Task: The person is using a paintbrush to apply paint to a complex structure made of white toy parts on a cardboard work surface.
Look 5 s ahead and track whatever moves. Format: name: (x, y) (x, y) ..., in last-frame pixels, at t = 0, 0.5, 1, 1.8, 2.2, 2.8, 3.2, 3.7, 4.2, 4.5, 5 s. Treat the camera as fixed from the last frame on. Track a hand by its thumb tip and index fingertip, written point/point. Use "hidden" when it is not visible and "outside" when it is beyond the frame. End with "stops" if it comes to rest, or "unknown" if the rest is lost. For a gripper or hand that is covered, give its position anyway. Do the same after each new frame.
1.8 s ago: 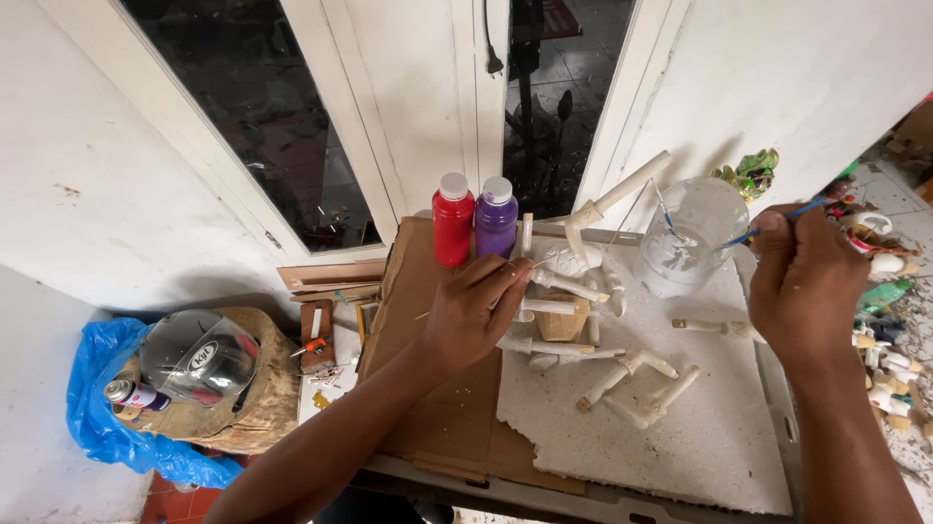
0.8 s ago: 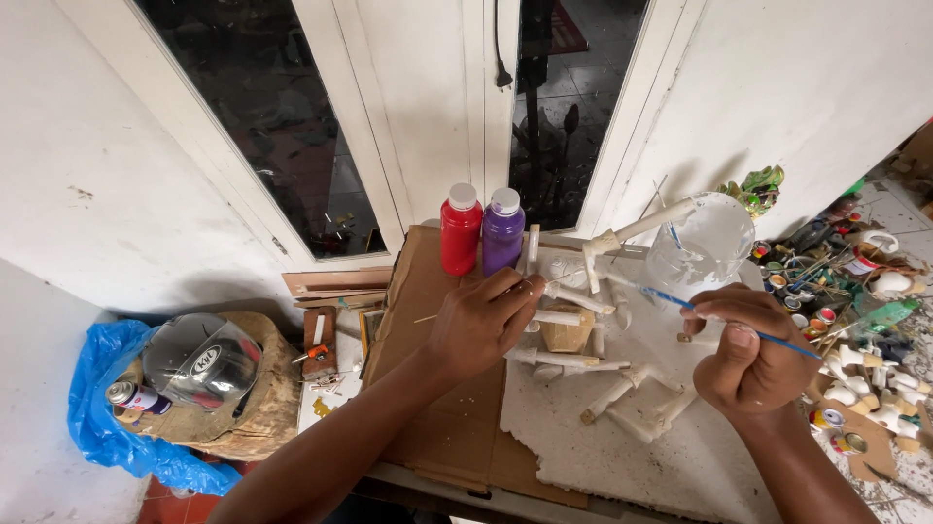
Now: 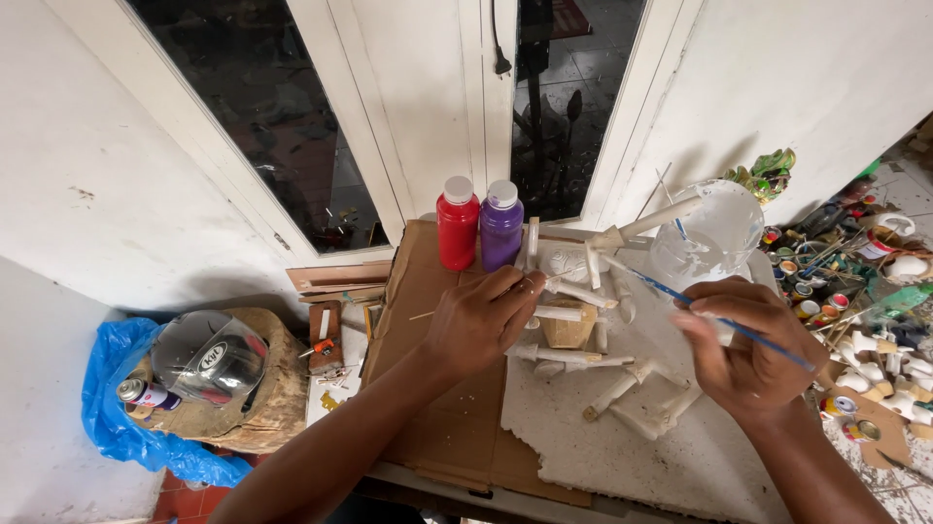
blue-handled paintbrush: (709, 313) (675, 267) (674, 304) (690, 323) (687, 311) (682, 317) (683, 327) (681, 311) (695, 323) (687, 323) (688, 332)
left hand: (534, 292)/(538, 284) (528, 286)/(534, 275) (529, 284)/(533, 274) (529, 285)/(535, 275) (528, 286)/(534, 274) (527, 285)/(534, 274) (528, 285)/(533, 275) (529, 287)/(534, 277) (529, 285)/(532, 274) (527, 279)/(525, 275) (523, 277)/(524, 271)
right hand: (675, 311)/(701, 307) (651, 258)/(661, 255) (661, 301)/(649, 285) (683, 312)/(650, 302) (681, 308)/(651, 282) (678, 314)/(643, 294) (670, 317)/(642, 310) (677, 314)/(648, 288) (683, 321)/(648, 300) (685, 328)/(651, 304) (677, 324)/(645, 310)

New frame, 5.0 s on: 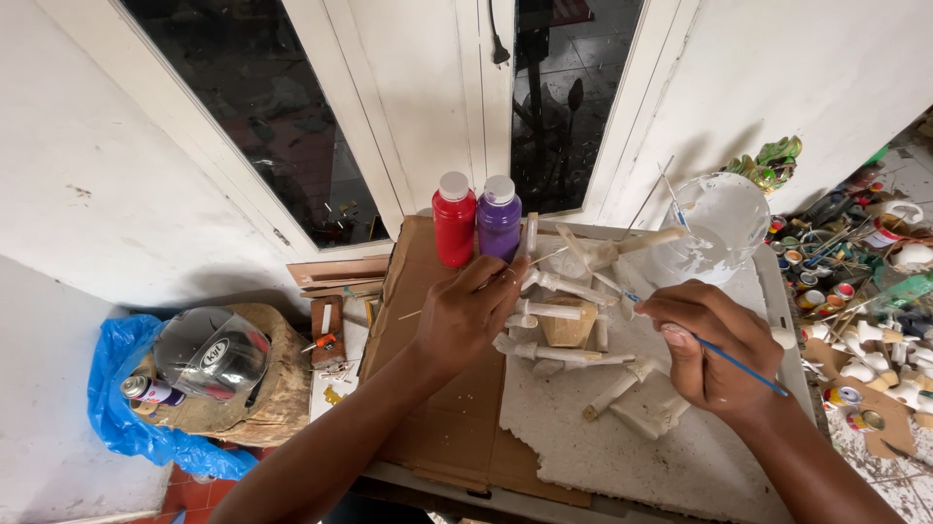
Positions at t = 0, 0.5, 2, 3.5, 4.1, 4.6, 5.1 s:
blue-handled paintbrush: (688, 333) (844, 270) (732, 322) (699, 320) (689, 318) (694, 311) (699, 319)
white toy limb on a thin skewer: (608, 252) (604, 254) (614, 272) (611, 267) (612, 271) (612, 266) (609, 261)
right hand: (677, 326)/(644, 310) (838, 250)/(793, 248) (721, 314)/(694, 300) (680, 314)/(655, 296) (677, 311)/(646, 297) (687, 301)/(654, 289) (677, 308)/(654, 297)

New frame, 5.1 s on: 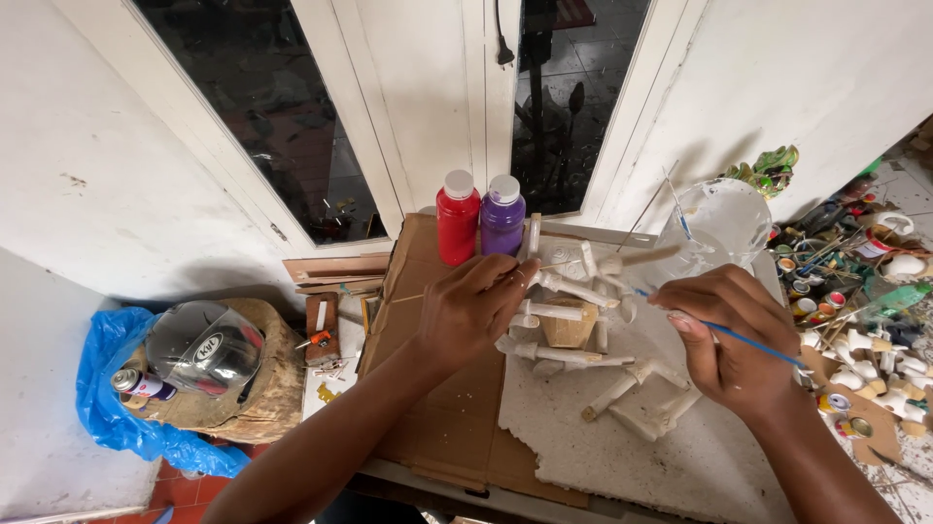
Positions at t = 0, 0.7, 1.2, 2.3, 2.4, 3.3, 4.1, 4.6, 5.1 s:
blue-handled paintbrush: (703, 323) (695, 318) (692, 314) (763, 231) (758, 235) (687, 324) (681, 322) (685, 316) (688, 304)
white toy limb on a thin skewer: (614, 263) (613, 263) (613, 261) (603, 244) (604, 247) (600, 248) (601, 243) stops
right hand: (682, 312)/(658, 300) (683, 310)/(656, 297) (677, 306)/(652, 292) (761, 220)/(768, 237) (749, 224)/(758, 241) (674, 319)/(655, 301) (664, 314)/(650, 302) (673, 307)/(658, 302) (674, 297)/(661, 285)

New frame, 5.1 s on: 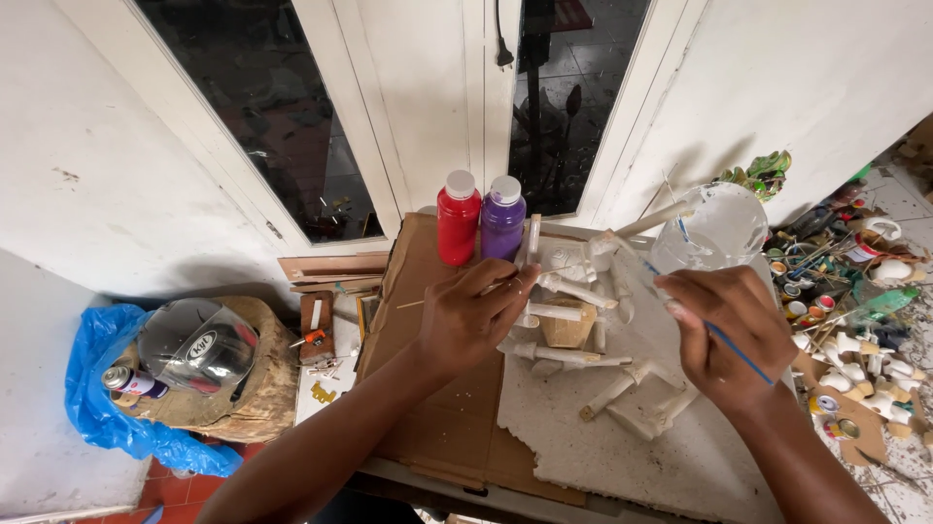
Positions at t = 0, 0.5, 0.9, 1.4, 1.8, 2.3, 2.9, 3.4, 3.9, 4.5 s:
blue-handled paintbrush: (688, 306) (682, 320) (694, 308) (674, 322) (684, 313) (671, 315) (680, 316) (677, 309) (644, 323) (657, 321)
white toy limb on a thin skewer: (609, 242) (610, 239) (609, 238) (611, 238) (607, 236) (600, 234) (594, 229) stops
left hand: (528, 280)/(533, 270) (532, 279)/(534, 277) (529, 281)/(536, 274) (530, 281)/(535, 273) (528, 281)/(532, 265) (519, 271)/(525, 254) (516, 266)/(524, 252) (517, 266)/(524, 252) (517, 263)/(526, 253) (522, 270)/(530, 257)
right hand: (674, 299)/(662, 286) (664, 310)/(653, 299) (682, 304)/(667, 290) (658, 311)/(646, 301) (663, 306)/(658, 295) (652, 315)/(643, 296) (664, 313)/(654, 296) (668, 307)/(656, 291) (631, 323)/(616, 310) (641, 317)/(631, 299)

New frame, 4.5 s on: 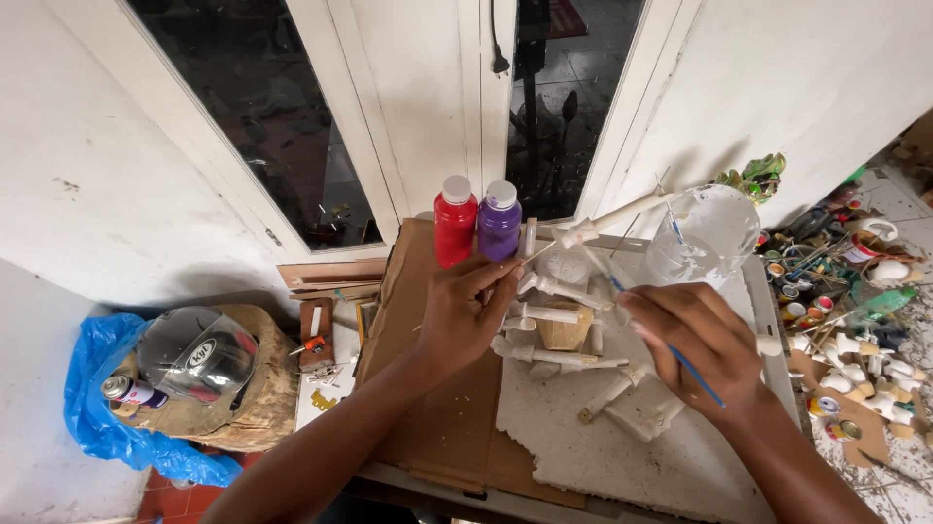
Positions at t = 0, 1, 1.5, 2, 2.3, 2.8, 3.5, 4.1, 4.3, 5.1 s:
blue-handled paintbrush: (652, 323) (664, 313) (650, 317) (663, 307) (667, 305) (685, 321) (686, 325) (670, 330) (672, 312) (671, 321)
white toy limb on a thin skewer: (586, 230) (585, 223) (584, 221) (584, 221) (587, 223) (602, 243) (598, 234) stops
left hand: (517, 274)/(526, 261) (524, 279)/(530, 269) (525, 280)/(529, 272) (526, 283)/(533, 277) stops
right hand: (635, 320)/(626, 301) (650, 307)/(640, 292) (643, 314)/(625, 293) (651, 301)/(640, 288) (654, 302)/(639, 288) (668, 312)/(645, 297) (668, 320)/(646, 306) (658, 331)/(639, 317) (659, 311)/(645, 295) (655, 315)/(642, 303)

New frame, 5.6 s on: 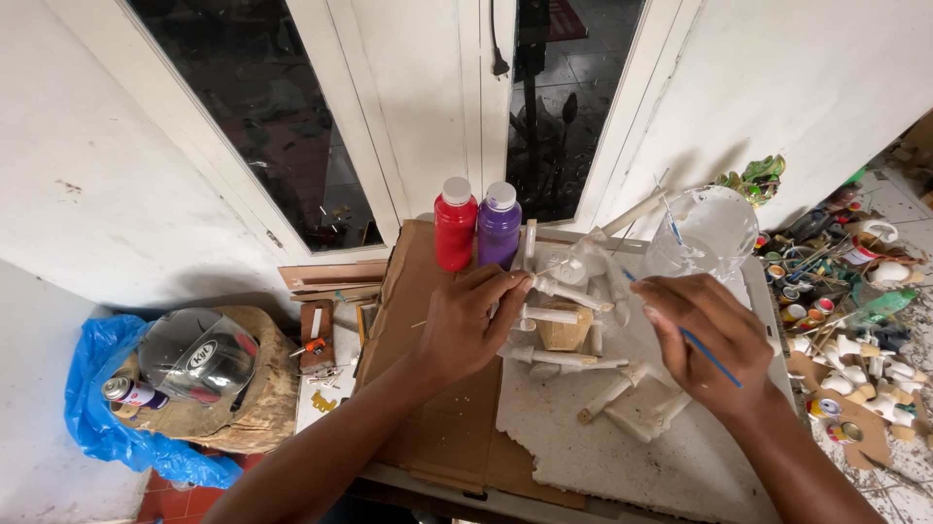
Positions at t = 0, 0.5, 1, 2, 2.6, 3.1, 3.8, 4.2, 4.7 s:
blue-handled paintbrush: (665, 310) (665, 318) (678, 309) (676, 309) (683, 316) (670, 331) (659, 330) (675, 336) (664, 336)
white toy limb on a thin skewer: (596, 237) (592, 234) (591, 231) (588, 232) (588, 231) (599, 242) (612, 254) (611, 252) (606, 246)
right hand: (650, 309)/(640, 295) (647, 315)/(638, 300) (666, 299)/(649, 288) (662, 308)/(650, 291) (667, 310)/(651, 295) (658, 331)/(639, 310) (653, 330)/(633, 310) (664, 335)/(642, 312) (667, 340)/(638, 315)

